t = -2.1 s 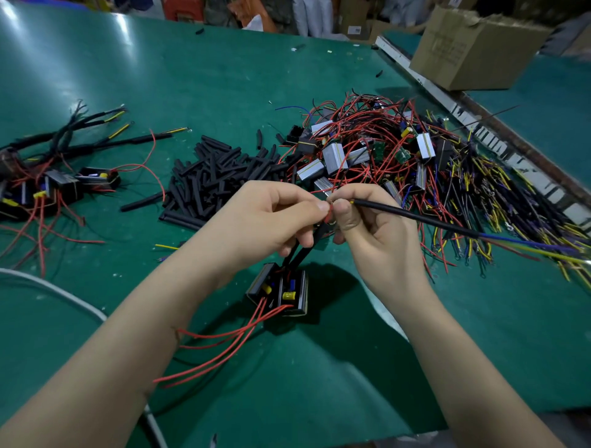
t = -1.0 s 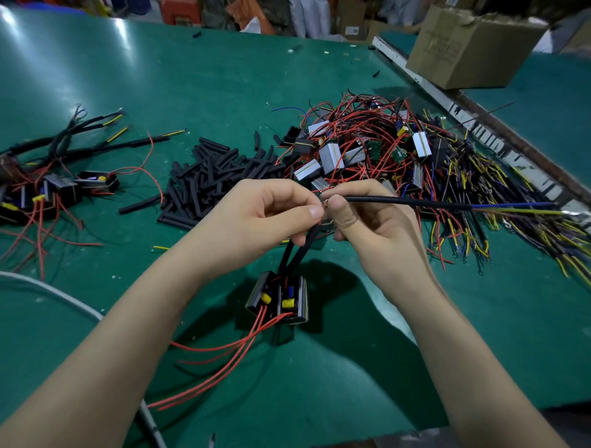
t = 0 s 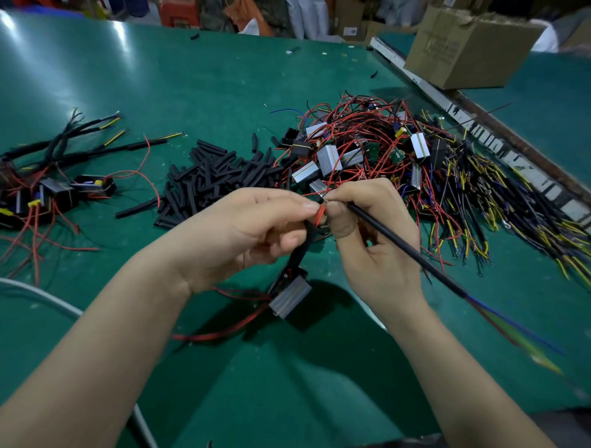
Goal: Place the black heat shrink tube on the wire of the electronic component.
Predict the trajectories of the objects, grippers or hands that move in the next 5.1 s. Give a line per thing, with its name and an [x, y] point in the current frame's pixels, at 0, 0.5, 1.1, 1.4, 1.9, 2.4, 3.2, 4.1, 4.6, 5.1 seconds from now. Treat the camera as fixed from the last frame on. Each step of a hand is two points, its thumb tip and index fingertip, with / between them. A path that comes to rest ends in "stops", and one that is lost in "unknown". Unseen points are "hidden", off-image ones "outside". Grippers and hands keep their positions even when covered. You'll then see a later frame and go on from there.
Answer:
paired electronic modules with red wires and black sleeved cable: [289, 293] [268, 287] [266, 300] [270, 297] [273, 295] [258, 290] [246, 301] [248, 294] [248, 296] [239, 300]
left hand: [331, 217]/[322, 226] [323, 201]/[326, 210] [321, 210]/[336, 223] [311, 207]/[330, 220] [323, 224]/[319, 225] [319, 224]/[320, 227] [311, 221]/[298, 224] [314, 231]/[315, 225] [312, 222]/[310, 216] [304, 235]/[311, 224]
right hand: [336, 197]/[326, 202] [331, 194]/[321, 197] [329, 200]/[322, 197] [331, 199]/[320, 199] [328, 201]/[317, 202] [325, 206]/[321, 212] [317, 213]/[310, 218] [325, 208]/[321, 224] [326, 213]/[322, 228] [319, 216]/[316, 230]

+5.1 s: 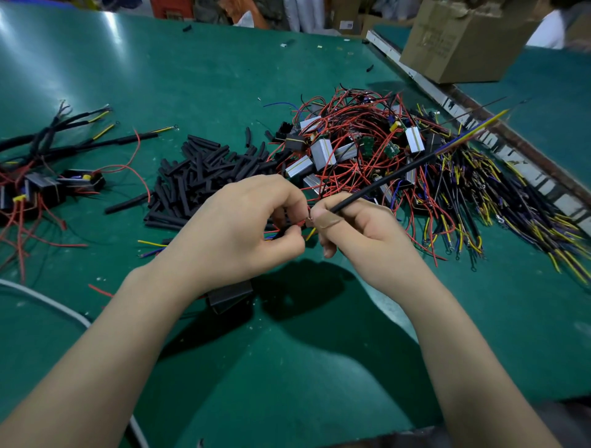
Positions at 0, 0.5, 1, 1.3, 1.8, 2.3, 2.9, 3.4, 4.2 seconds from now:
paired electronic modules with red wires and black sleeved cable: [230, 296] [234, 286] [231, 281] [228, 282] [232, 278] [225, 285] [222, 290] [250, 290] [249, 284]
left hand: [297, 229]/[303, 218] [311, 223]/[308, 220] [306, 226]/[316, 228] [302, 225]/[309, 233] [304, 223]/[316, 233] [305, 225]/[315, 232] [306, 220]/[313, 232] [318, 226]/[320, 225] [312, 198]/[312, 212]
right hand: [312, 210]/[308, 224] [316, 205]/[313, 219] [314, 209]/[313, 218] [310, 210]/[313, 217] [313, 206]/[313, 210] [300, 234]/[301, 217] [303, 226]/[302, 229] [319, 212]/[325, 225] [317, 206]/[319, 201]

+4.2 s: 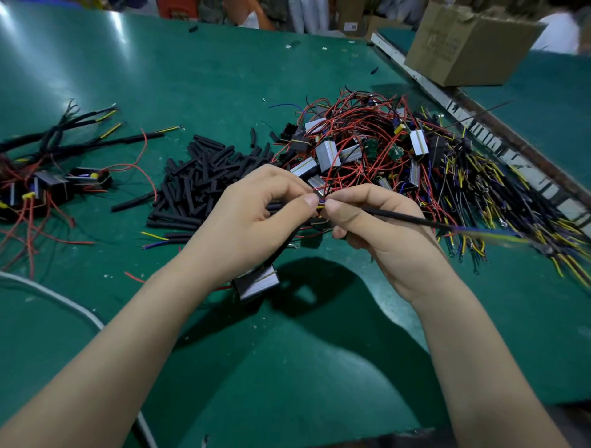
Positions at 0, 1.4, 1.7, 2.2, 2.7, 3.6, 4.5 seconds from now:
paired electronic modules with red wires and black sleeved cable: [256, 283] [265, 273] [263, 278] [262, 287] [259, 286] [261, 289] [249, 285]
left hand: [318, 199]/[318, 213] [315, 251]/[306, 248] [327, 233]/[318, 230] [328, 227]/[308, 228] [316, 224]/[301, 221] [328, 213]/[325, 221] [303, 182]/[299, 189]
right hand: [323, 207]/[325, 202] [330, 193]/[340, 192] [329, 199]/[344, 197] [327, 205]/[346, 200] [338, 196]/[321, 203] [369, 173]/[329, 177] [341, 188]/[337, 175]

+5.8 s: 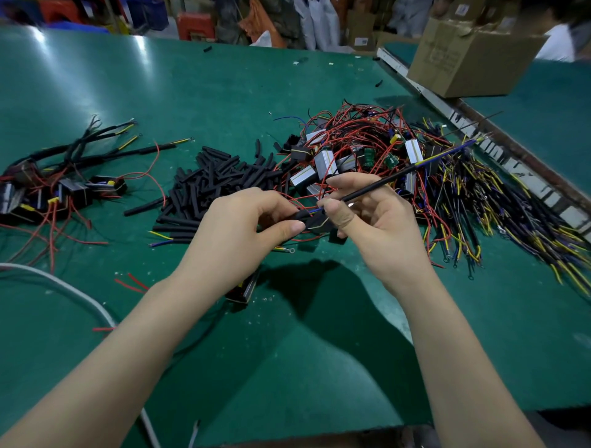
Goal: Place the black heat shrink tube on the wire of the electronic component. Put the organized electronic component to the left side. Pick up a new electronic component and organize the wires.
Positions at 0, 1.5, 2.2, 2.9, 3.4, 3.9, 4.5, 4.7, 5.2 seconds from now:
paired electronic modules with red wires and black sleeved cable: [242, 288] [148, 276] [23, 193] stops
left hand: [303, 225]/[302, 221] [210, 152]/[209, 189] [54, 148]/[17, 133] [233, 188]/[240, 170] [260, 177]/[272, 158] [124, 210]/[123, 193] [301, 182]/[308, 169] [299, 183]/[302, 172] [301, 184]/[310, 180]
right hand: [324, 199]/[329, 183] [289, 190]/[278, 194] [187, 214]/[184, 208] [247, 177]/[234, 172] [319, 198]/[307, 191] [315, 188]/[304, 186] [331, 187]/[326, 180] [337, 179]/[338, 166] [354, 156]/[357, 156]

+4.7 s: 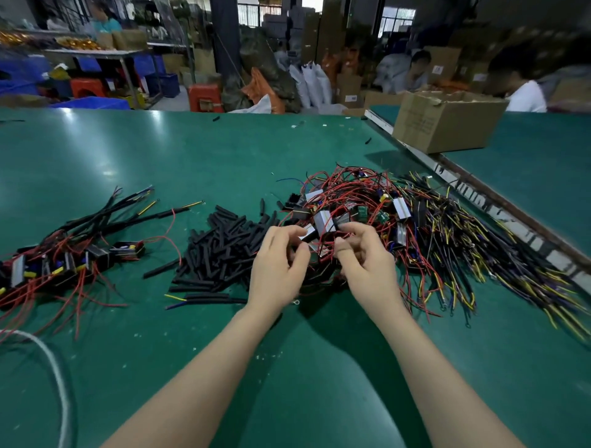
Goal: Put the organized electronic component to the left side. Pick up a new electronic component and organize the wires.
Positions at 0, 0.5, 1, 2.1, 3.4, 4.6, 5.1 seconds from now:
small metal-cased module with red and black wires: hidden hidden hidden [357, 179] [348, 190] [304, 234] [299, 311]
small metal-cased module with red and black wires: hidden hidden hidden hidden [283, 259] [283, 259] [298, 266]
left hand: [303, 242]/[305, 232] [305, 244]/[313, 240] [170, 253]/[179, 246] [243, 238]/[235, 219] [253, 240]/[254, 234] [221, 242]/[227, 214] [290, 249]/[297, 243]
right hand: [336, 238]/[337, 228] [350, 216]/[353, 216] [347, 230]/[349, 234] [371, 90]/[374, 91] [375, 106]/[369, 111] [321, 161]/[312, 167] [288, 246]/[282, 251]

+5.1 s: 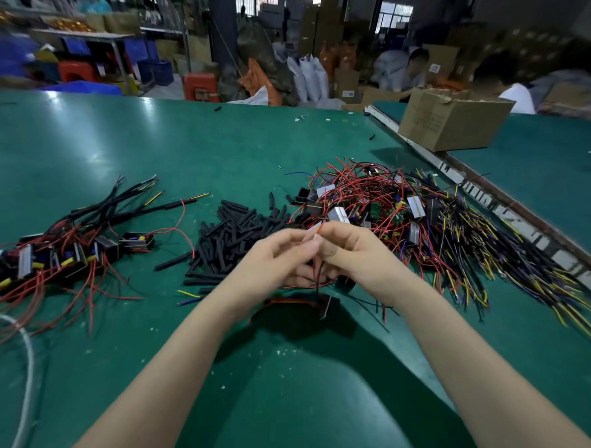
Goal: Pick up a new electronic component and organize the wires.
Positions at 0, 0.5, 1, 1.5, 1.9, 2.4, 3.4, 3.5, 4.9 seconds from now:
small metal-cased module with red and black wires: [323, 307] [311, 313] [302, 328] [302, 311] [295, 326] [299, 322] [304, 318] stops
small metal-cased module with red and black wires: [327, 261] [326, 265] [362, 275] [351, 278] [373, 318] [366, 325] [364, 319] [367, 319] [370, 319]
left hand: [314, 243]/[319, 238] [312, 249]/[317, 251] [307, 250]/[317, 261] [297, 238]/[304, 244] [298, 270]/[292, 267] [321, 266]/[322, 265] [326, 260]/[328, 261] [329, 258]/[329, 263] [328, 244]/[332, 265]
right hand: [313, 241]/[306, 245] [318, 228]/[319, 238] [368, 225]/[359, 242] [352, 238]/[356, 245] [346, 256]/[335, 263] [333, 276]/[337, 274] [333, 255]/[320, 249] [332, 256]/[319, 251] [339, 257]/[326, 250]

